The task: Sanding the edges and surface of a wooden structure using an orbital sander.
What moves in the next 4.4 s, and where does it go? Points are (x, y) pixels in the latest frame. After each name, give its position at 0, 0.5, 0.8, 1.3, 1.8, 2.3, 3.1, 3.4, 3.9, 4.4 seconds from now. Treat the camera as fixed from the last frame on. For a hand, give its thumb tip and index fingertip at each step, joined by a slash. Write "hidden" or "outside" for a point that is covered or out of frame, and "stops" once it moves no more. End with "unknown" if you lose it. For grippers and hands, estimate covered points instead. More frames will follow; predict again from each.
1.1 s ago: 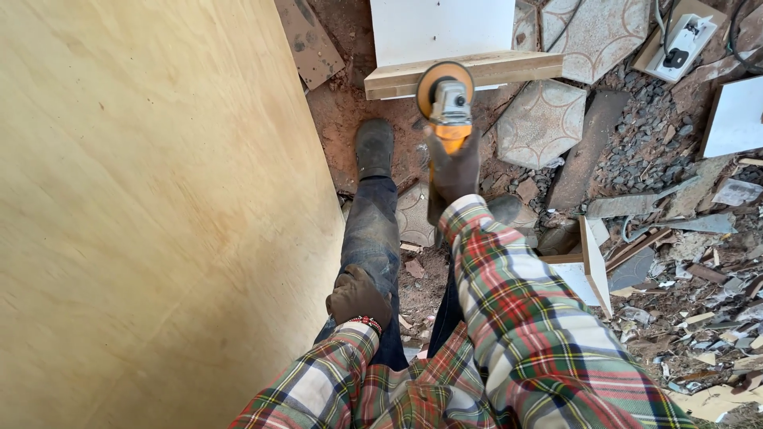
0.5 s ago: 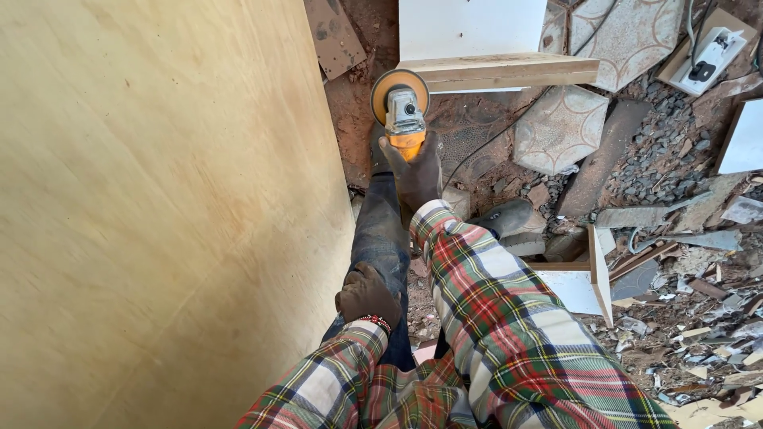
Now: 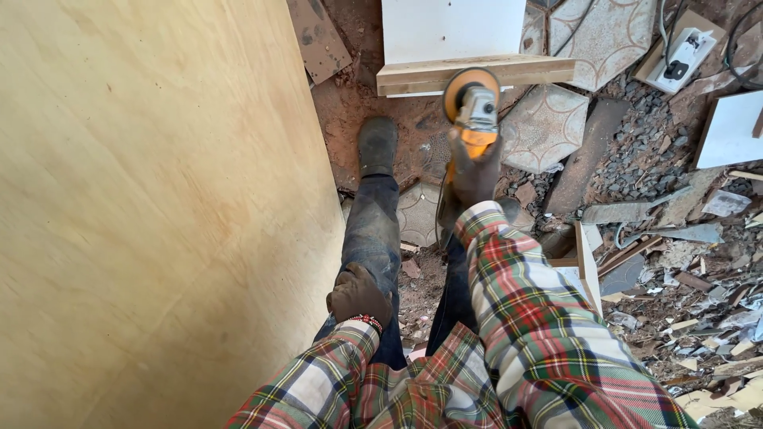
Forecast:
orange and gray disc sander: (478, 139) (408, 142) (476, 125) (411, 144) (487, 135) (481, 137) (439, 157) (530, 191) (532, 221) (716, 300)
left hand: (393, 295)/(350, 268) (391, 295)/(349, 267) (392, 296)/(349, 267) (392, 294)/(349, 266) (393, 293)/(349, 264) (393, 293)/(350, 265) (393, 298)/(350, 265) (393, 300)/(350, 267) (391, 289)/(348, 260) (402, 230)/(358, 212)
right hand: (452, 129)/(475, 130) (386, 140)/(414, 137) (443, 117)/(466, 118) (383, 140)/(415, 138) (455, 129)/(485, 129) (460, 132)/(484, 132) (420, 157)/(446, 156) (504, 188)/(526, 186) (516, 225)/(511, 220) (726, 314)/(714, 275)

